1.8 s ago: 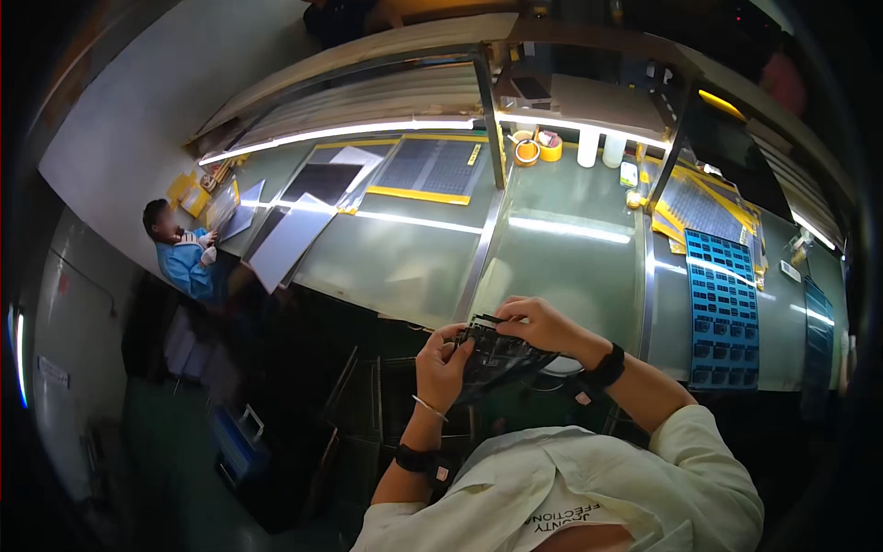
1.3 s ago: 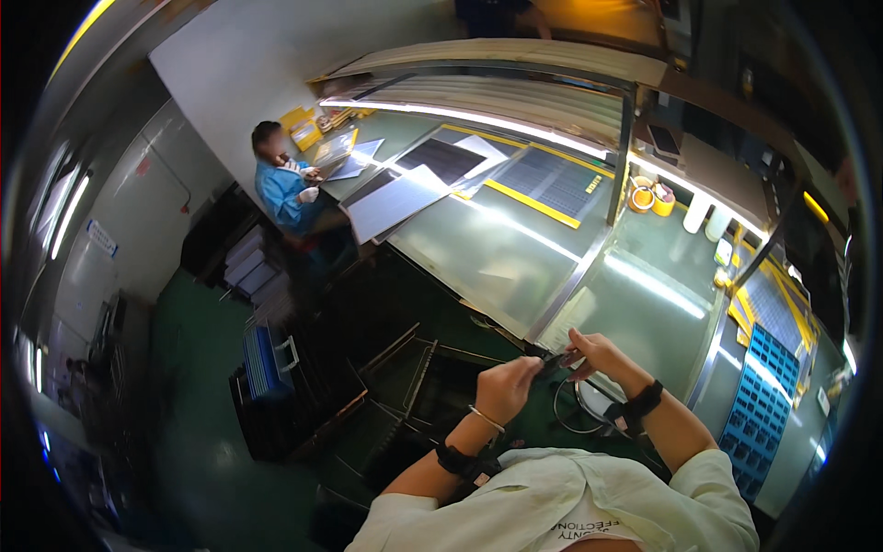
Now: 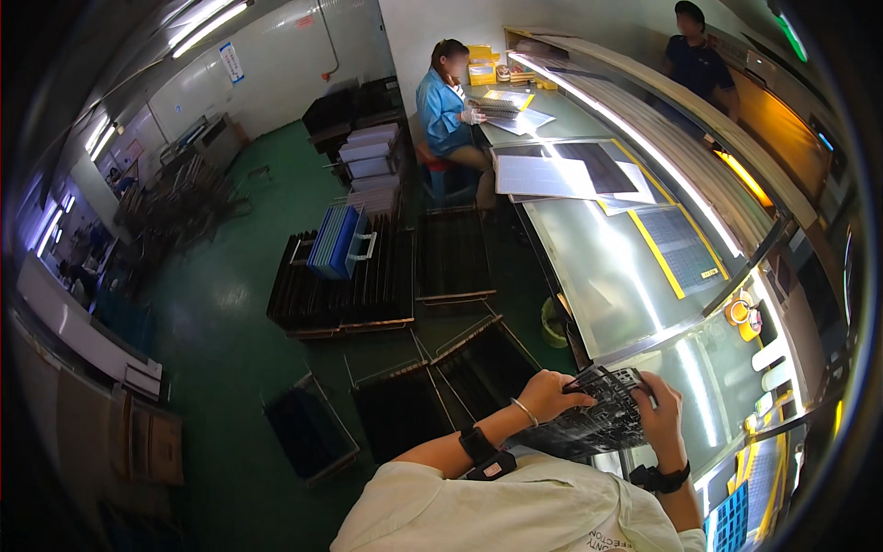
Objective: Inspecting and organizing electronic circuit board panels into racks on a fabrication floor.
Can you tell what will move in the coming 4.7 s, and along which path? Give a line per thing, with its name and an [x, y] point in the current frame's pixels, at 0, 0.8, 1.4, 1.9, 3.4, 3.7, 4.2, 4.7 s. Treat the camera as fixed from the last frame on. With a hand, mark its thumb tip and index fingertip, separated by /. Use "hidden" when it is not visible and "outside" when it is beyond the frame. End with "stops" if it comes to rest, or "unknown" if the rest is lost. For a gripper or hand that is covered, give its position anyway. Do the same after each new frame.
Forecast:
black circuit-pattern film sheet: [596, 414] [604, 425] [597, 431] [598, 434] [564, 372] [558, 380] [590, 419] [592, 423]
thin black tape strips: hidden hidden hidden [617, 380] [752, 439] [694, 437] [613, 400] [614, 409]
left hand: [588, 399]/[574, 395] [599, 394]/[604, 383] [610, 384]/[607, 381] [607, 383]/[606, 382] [528, 334]/[528, 330] [551, 361]/[564, 352] [583, 403]/[608, 379] [593, 399]/[592, 395]
right hand: [640, 393]/[643, 376] [632, 390]/[632, 385] [622, 389]/[627, 387] [615, 381]/[624, 380] [774, 422]/[774, 421] [720, 403]/[721, 387] [606, 405]/[615, 397] [615, 411]/[617, 404]

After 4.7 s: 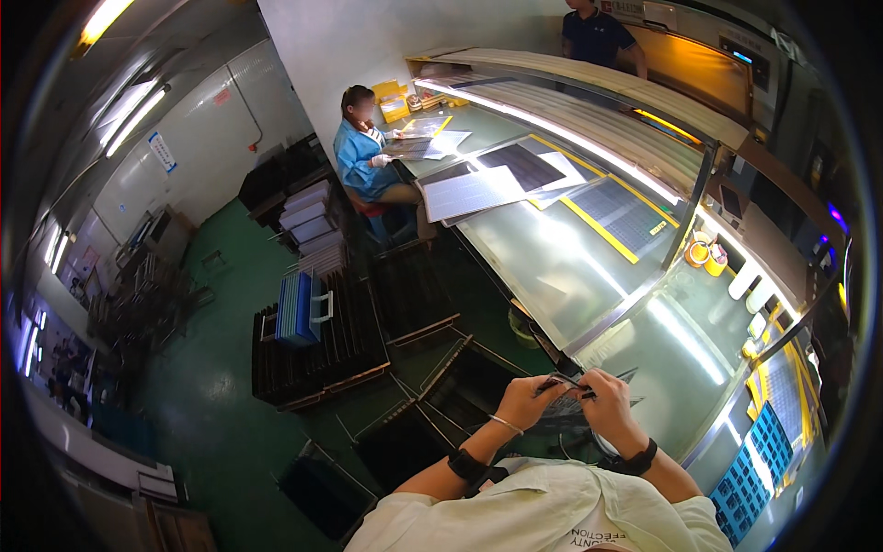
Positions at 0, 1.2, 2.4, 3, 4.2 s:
black circuit-pattern film sheet: [568, 411] [572, 414] [584, 409] [580, 404] [481, 298]
thin black tape strips: [585, 392] [583, 382] [585, 386] [639, 355] [574, 373]
left hand: [562, 390]/[561, 385] [559, 381]/[558, 379] [577, 385]/[575, 377] [560, 379]/[558, 376] [322, 319]/[333, 311]
right hand: [587, 394]/[586, 387] [575, 381]/[575, 374] [581, 381]/[586, 375] [645, 338]/[643, 345] [575, 356]/[563, 355]

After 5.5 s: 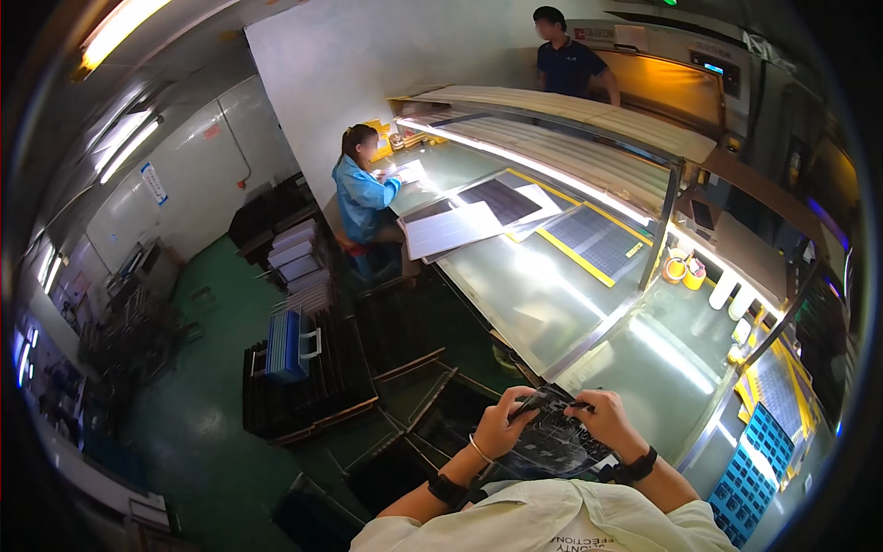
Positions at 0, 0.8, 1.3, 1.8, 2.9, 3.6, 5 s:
thin black tape strips: [579, 406] [557, 411] [566, 401] [562, 406] [625, 362] [712, 398] [571, 392]
left hand: [535, 411]/[531, 393] [541, 415]/[540, 414] [549, 401]/[547, 401] [545, 393]/[541, 387] [552, 401]/[546, 404] [512, 387]/[506, 390] [550, 393]/[543, 392]
right hand: [569, 413]/[578, 406] [558, 410]/[554, 403] [563, 400]/[563, 395] [569, 403]/[566, 398] [621, 351]/[620, 360] [752, 385]/[746, 392] [566, 397]/[574, 389]

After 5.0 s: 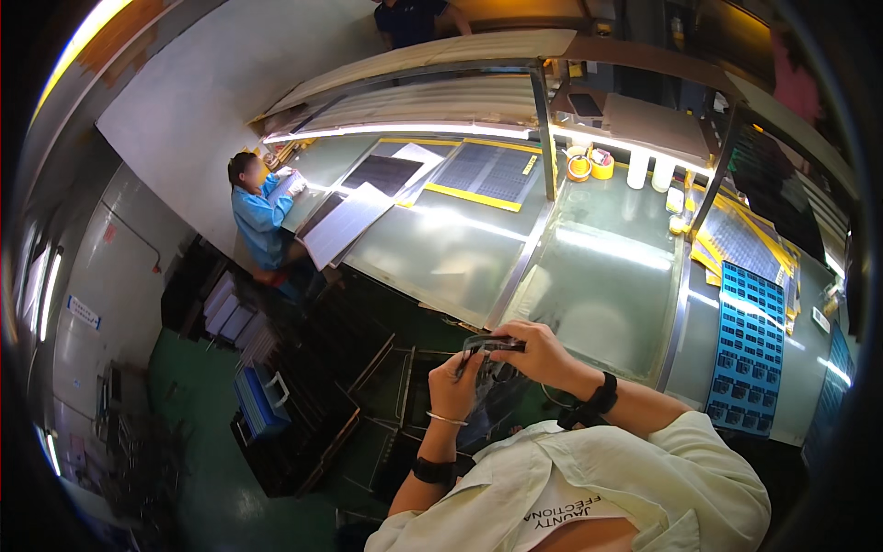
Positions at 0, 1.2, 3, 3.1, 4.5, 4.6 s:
black circuit-pattern film sheet: [490, 389] [534, 386] [474, 344] [471, 342] [555, 266] [562, 281]
thin black tape strips: [502, 345] [513, 343] [747, 429] [740, 437] hidden hidden
left hand: [482, 354]/[477, 354] [500, 348]/[495, 349] [420, 314]/[418, 319] [421, 310]/[418, 315] [456, 249]/[461, 250] [477, 280]/[481, 279]
right hand: [499, 353]/[504, 340] [526, 346]/[513, 337] [766, 417]/[755, 417] [761, 432]/[751, 429] [600, 315]/[588, 317] [604, 320]/[600, 320]

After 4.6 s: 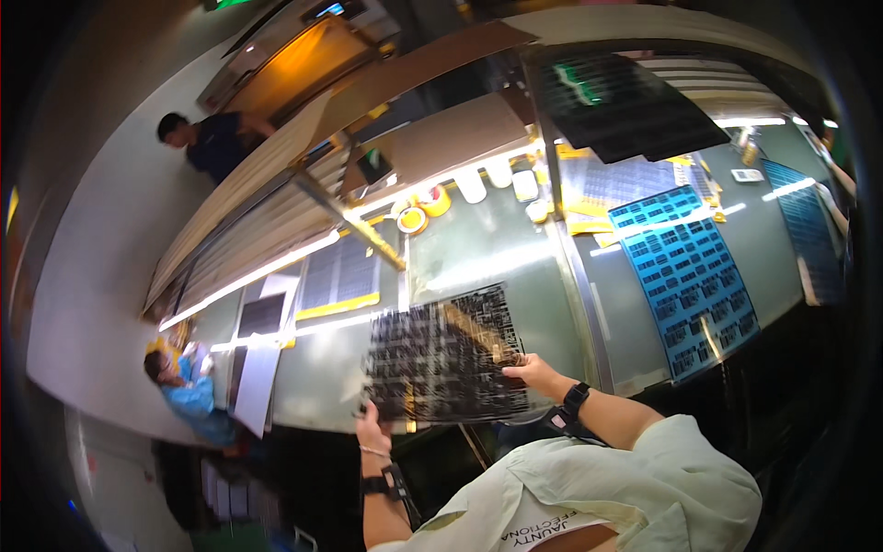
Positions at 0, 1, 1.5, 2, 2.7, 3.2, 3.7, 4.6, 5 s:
black circuit-pattern film sheet: [444, 359] [542, 332] [529, 330] [543, 320] [549, 329] [573, 319] [609, 310] [579, 314] [582, 309]
blue circuit board panel: [683, 279] [692, 272] [703, 268] [745, 330] [736, 290] stops
left hand: [369, 402]/[373, 398] [483, 362]/[482, 370] [469, 363]/[469, 367] [478, 353]/[477, 351] [479, 365]/[480, 364] [494, 348]/[494, 344] [530, 348]/[530, 351] [523, 372]/[525, 379] [521, 366]/[523, 376]
right hand: [505, 371]/[503, 370] [714, 362]/[711, 372] [723, 357]/[719, 358] [738, 431]/[732, 427] [696, 396]/[684, 413] [632, 328]/[628, 324] [667, 320]/[661, 312] [641, 318]/[636, 311] [644, 314]/[640, 312]

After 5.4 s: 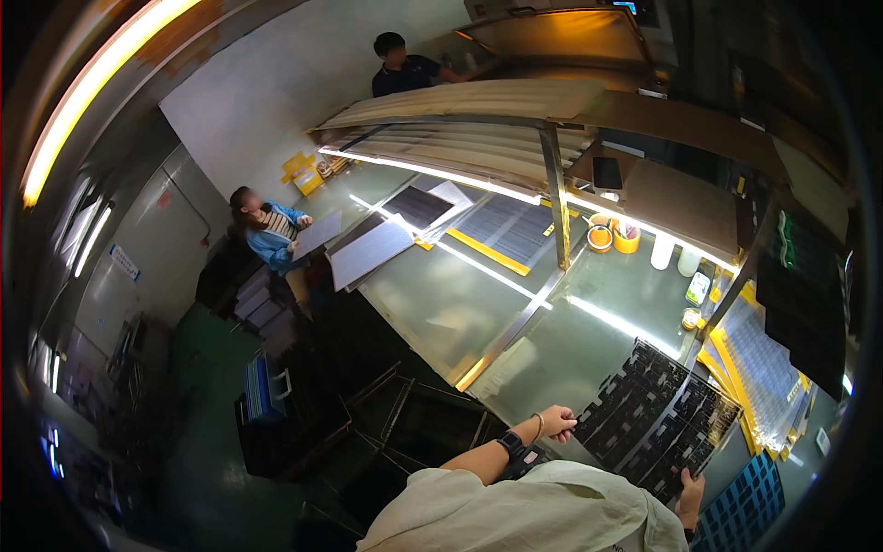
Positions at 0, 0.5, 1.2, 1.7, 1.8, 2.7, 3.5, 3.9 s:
black circuit-pattern film sheet: [655, 418] [655, 421] [676, 437] [719, 514] [719, 521] stops
yellow-edged transparent film sheet: [756, 363] [756, 363] [756, 363] [756, 363] [756, 363] [761, 388] [756, 371] [762, 373]
left hand: [575, 421]/[574, 426] [575, 424]/[572, 429] [593, 416]/[588, 421] [671, 396]/[682, 380] [705, 410]/[727, 391] [767, 329]/[770, 323] [749, 416]/[751, 413] [755, 401]/[756, 400]
right hand: [687, 467]/[686, 462] [685, 468]/[685, 461] [692, 489]/[693, 481] outside outside stops

